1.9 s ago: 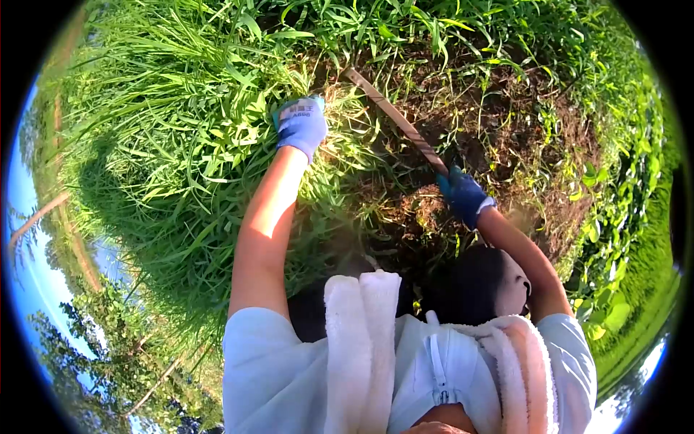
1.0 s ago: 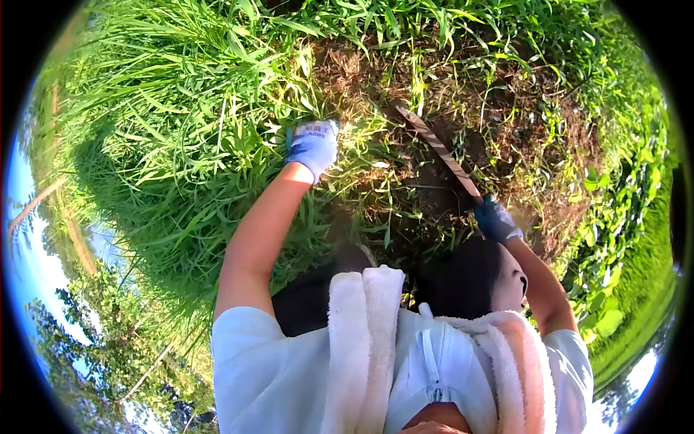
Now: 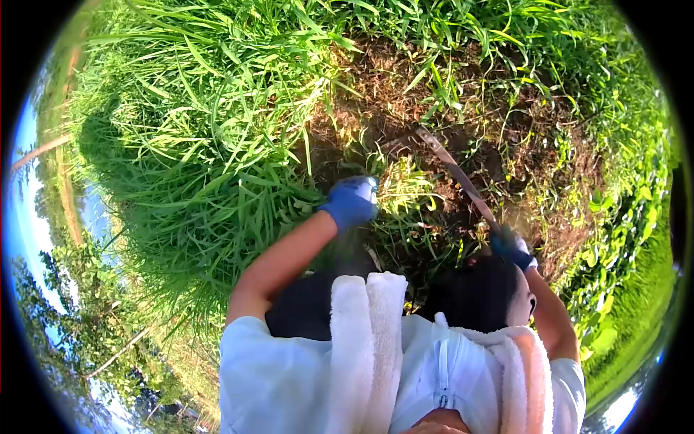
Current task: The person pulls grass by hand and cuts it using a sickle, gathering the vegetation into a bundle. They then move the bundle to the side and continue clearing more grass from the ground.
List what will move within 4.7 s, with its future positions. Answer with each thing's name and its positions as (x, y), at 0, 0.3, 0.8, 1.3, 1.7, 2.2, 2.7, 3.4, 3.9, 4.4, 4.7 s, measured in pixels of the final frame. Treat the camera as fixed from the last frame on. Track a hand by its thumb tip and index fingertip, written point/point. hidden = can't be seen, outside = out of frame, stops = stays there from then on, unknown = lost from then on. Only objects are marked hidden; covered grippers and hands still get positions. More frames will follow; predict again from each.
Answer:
sickle with wooden handle: (458, 174) (429, 77) (420, 104) (404, 119) (423, 133) (374, 117) (453, 152) (381, 109) (366, 137) (333, 118) (348, 134)
bundle of loose cut grass: (399, 187) (384, 84) (347, 81) (342, 100) (341, 115) (323, 127) (410, 214) (304, 158) (298, 161) (298, 159) (300, 172)
left hand: (371, 200)/(368, 185) (351, 88)/(361, 66) (323, 68)/(318, 70) (314, 90)/(311, 82) (311, 111)/(308, 104) (295, 131)/(288, 116) (384, 241)/(387, 233) (282, 171)/(276, 158) (281, 165)/(276, 156) (274, 159)/(269, 147) (272, 177)/(264, 169)
right hand: (490, 229)/(495, 225) (443, 131)/(450, 131) (456, 182)/(458, 185) (426, 155)/(428, 152) (464, 209)/(468, 206) (424, 169)/(431, 171) (499, 231)/(502, 229) (445, 194)/(454, 189) (413, 173)/(421, 174) (392, 152)/(400, 145) (407, 162)/(413, 153)

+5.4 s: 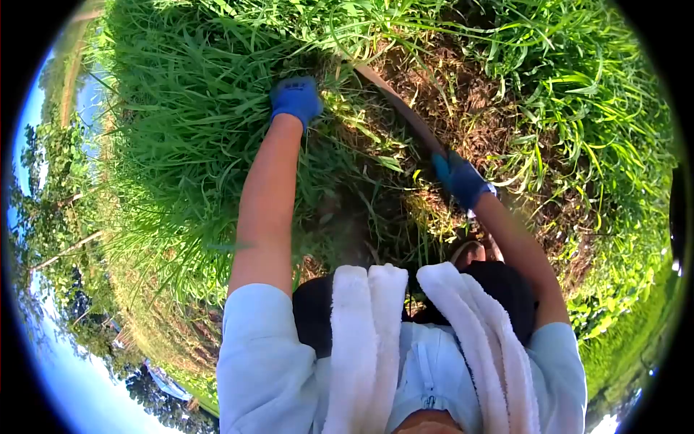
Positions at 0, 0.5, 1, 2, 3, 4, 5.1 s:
sickle with wooden handle: (406, 112) (388, 75) (416, 135) (406, 106) (356, 109) (382, 159) (431, 193)
bundle of loose cut grass: (342, 117) (335, 113) (326, 123) (312, 136) (326, 140) (343, 180) (380, 218)
left hand: (310, 100)/(306, 90) (308, 113)/(302, 91) (299, 130)/(294, 121) (283, 150)/(266, 135) (297, 159)/(278, 130) (311, 183)/(295, 166) (343, 242)/(341, 237)
right hand: (441, 168)/(447, 167) (429, 148)/(434, 146) (461, 200)/(466, 195) (454, 181)/(461, 181) (410, 161)/(421, 159) (435, 205)/(444, 197) (487, 234)/(493, 225)

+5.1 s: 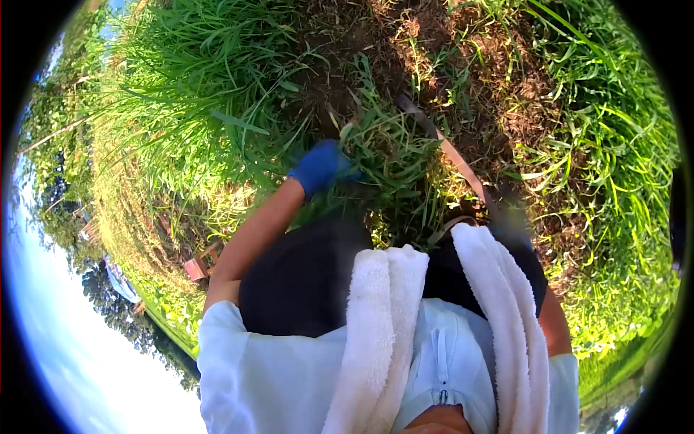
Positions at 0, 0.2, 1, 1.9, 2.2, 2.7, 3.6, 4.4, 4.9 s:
sickle with wooden handle: (451, 152) (445, 145) (385, 127) (367, 129) (458, 121) (473, 126) (468, 95) (478, 85) outside
bundle of loose cut grass: (390, 157) (384, 165) (326, 155) (325, 166) (331, 175) (336, 186) (386, 207) (386, 207) hidden
left hand: (348, 163)/(347, 158) (356, 183)/(345, 162) (297, 158)/(289, 145) (305, 183)/(296, 167) (303, 186)/(291, 163) (315, 208)/(304, 180) (265, 161)/(252, 148) (331, 138)/(333, 140) (323, 44)/(324, 40)
right hand: (491, 214)/(499, 209) (486, 207)/(493, 202) (444, 171)/(453, 166) (442, 159)/(444, 156) (512, 180)/(517, 177) (533, 177)/(537, 175) (495, 197)/(498, 200) (525, 192)/(530, 193) (402, 46)/(415, 57)

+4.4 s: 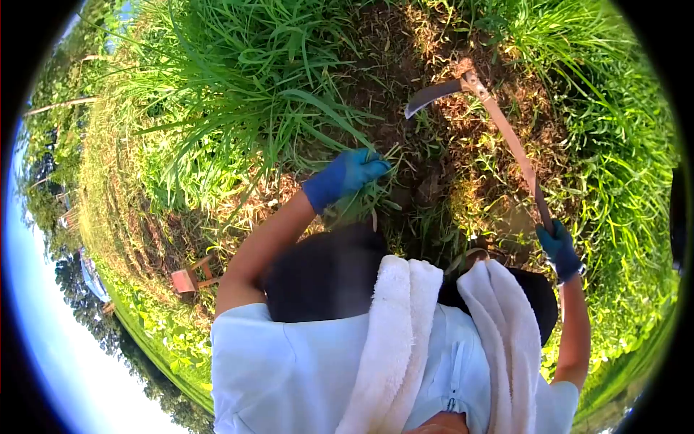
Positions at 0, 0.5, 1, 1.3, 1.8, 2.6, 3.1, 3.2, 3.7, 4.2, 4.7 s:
sickle with wooden handle: (505, 130) (446, 29) (413, 52) (462, 106) (396, 52) (395, 67) (461, 109) (435, 80) (422, 117) (371, 90) (433, 107)
bundle of long green grass: hidden (303, 58) (280, 25) (266, 36) (258, 29) (253, 50) (275, 98) (281, 102) (262, 90) (232, 57) (233, 88)
left hand: (379, 163)/(377, 164) (377, 68)/(378, 63) (332, 21)/(326, 13) (313, 31)/(315, 28) (312, 18)/(307, 9) (303, 49)/(297, 41) (325, 105)/(329, 100) (331, 102)/(337, 92) (303, 92)/(306, 89) (277, 48)/(278, 39) (269, 76)/(272, 72)
right hand: (538, 227)/(541, 228) (465, 89)/(470, 99) (433, 109)/(434, 126) (487, 189)/(486, 192) (424, 109)/(433, 123) (437, 122)/(448, 128) (495, 186)/(498, 191) (471, 159)/(475, 167) (469, 193)/(478, 194) (403, 128)/(420, 132) (479, 176)/(484, 183)

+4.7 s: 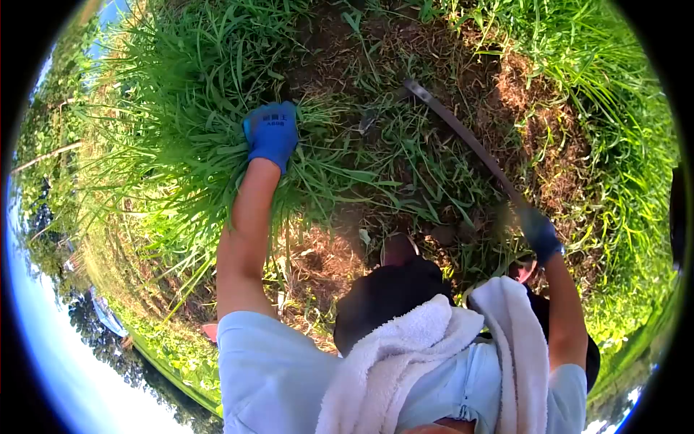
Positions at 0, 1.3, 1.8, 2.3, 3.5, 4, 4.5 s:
sickle with wooden handle: (465, 135) (362, 106) (447, 102) (390, 137) (438, 139) (374, 174) (451, 138)
bundle of long green grass: (244, 141) (226, 145) (254, 157) (263, 164) (286, 184) (286, 208) (358, 224)
left hand: (286, 121)/(287, 114) (256, 126)/(250, 119) (288, 142)/(287, 137) (305, 154)/(303, 143) (301, 191)/(295, 181) (306, 205)/(294, 187) (356, 227)/(351, 218)
right hand: (517, 207)/(519, 210) (420, 157)/(435, 157) (508, 176)/(512, 181) (457, 182)/(470, 184) (515, 201)/(517, 195) (446, 203)/(461, 199) (538, 198)/(537, 201)

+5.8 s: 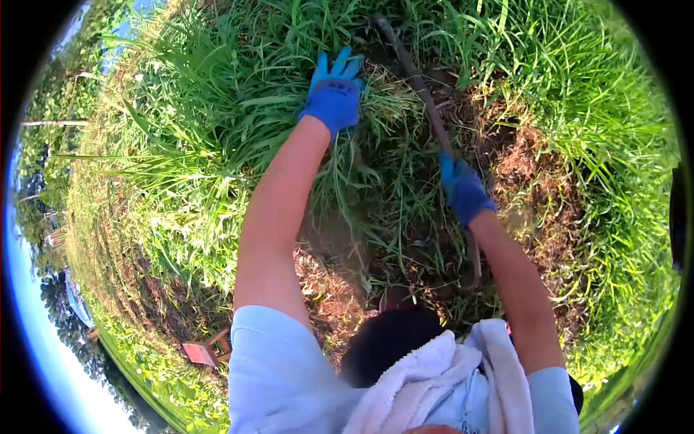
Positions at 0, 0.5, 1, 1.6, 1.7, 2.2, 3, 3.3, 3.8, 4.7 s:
sickle with wooden handle: (426, 100) (430, 154) (406, 159) (434, 139) (413, 120) (389, 166) (360, 149) (391, 147) (344, 121) (349, 127)
bundle of long green grass: (325, 106) (307, 98) (283, 111) (340, 212) (325, 179) (273, 129) (248, 118) (253, 130) (238, 140) (257, 180)
left hand: (347, 102)/(351, 79) (331, 97)/(331, 86) (302, 115)/(299, 88) (341, 209)/(335, 190) (328, 175)/(321, 149) (286, 136)/(280, 121) (256, 116)/(252, 105) (267, 136)/(254, 115) (252, 136)/(236, 120) (269, 193)/(256, 159)
right hand: (451, 184)/(460, 175) (462, 237)/(461, 246) (445, 225)/(448, 233) (482, 244)/(479, 245) (445, 208)/(447, 214) (439, 252)/(442, 252) (395, 214)/(403, 209) (436, 237)/(438, 242) (384, 198)/(394, 205) (398, 207)/(405, 215)

